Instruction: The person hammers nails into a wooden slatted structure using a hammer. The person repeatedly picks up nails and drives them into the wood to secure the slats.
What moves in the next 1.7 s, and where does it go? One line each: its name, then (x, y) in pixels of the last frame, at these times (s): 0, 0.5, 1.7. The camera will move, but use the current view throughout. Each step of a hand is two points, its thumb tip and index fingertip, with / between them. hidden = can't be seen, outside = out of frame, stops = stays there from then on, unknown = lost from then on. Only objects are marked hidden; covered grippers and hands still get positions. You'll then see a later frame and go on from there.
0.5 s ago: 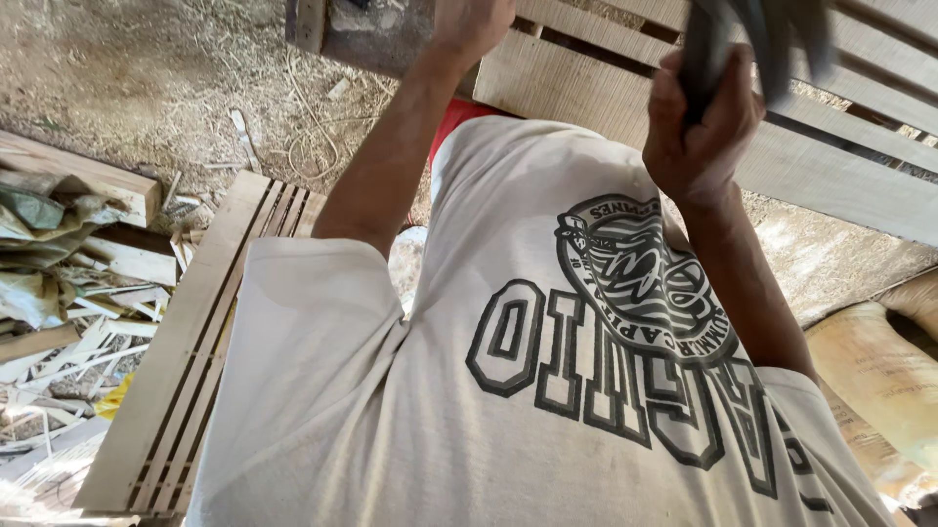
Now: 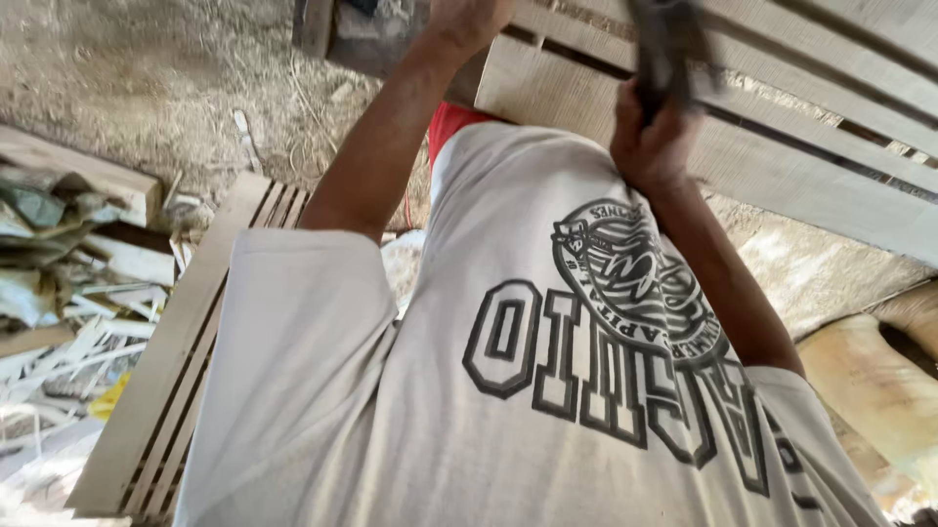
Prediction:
claw hammer with black handle: (664, 56) (563, 50) (544, 70)
right hand: (628, 69)/(640, 59) (567, 80)/(589, 70) (551, 109)/(572, 113)

